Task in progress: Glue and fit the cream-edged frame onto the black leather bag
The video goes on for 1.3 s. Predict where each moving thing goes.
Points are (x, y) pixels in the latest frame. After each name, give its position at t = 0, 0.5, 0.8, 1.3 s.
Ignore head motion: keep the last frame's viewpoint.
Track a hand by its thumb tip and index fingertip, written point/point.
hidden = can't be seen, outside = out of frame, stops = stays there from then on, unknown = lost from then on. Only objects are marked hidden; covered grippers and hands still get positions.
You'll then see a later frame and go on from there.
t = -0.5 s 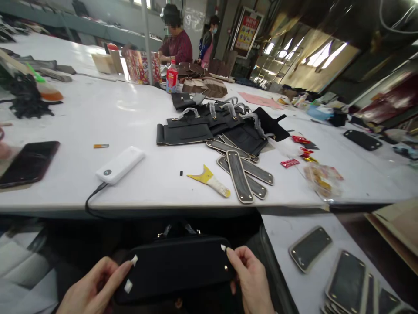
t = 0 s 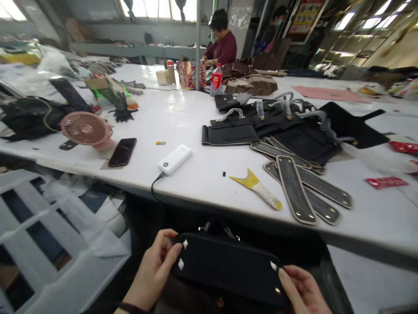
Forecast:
left hand: (178, 241)/(177, 237) (174, 250)/(181, 234) (198, 267)/(212, 246) (213, 274)/(226, 248)

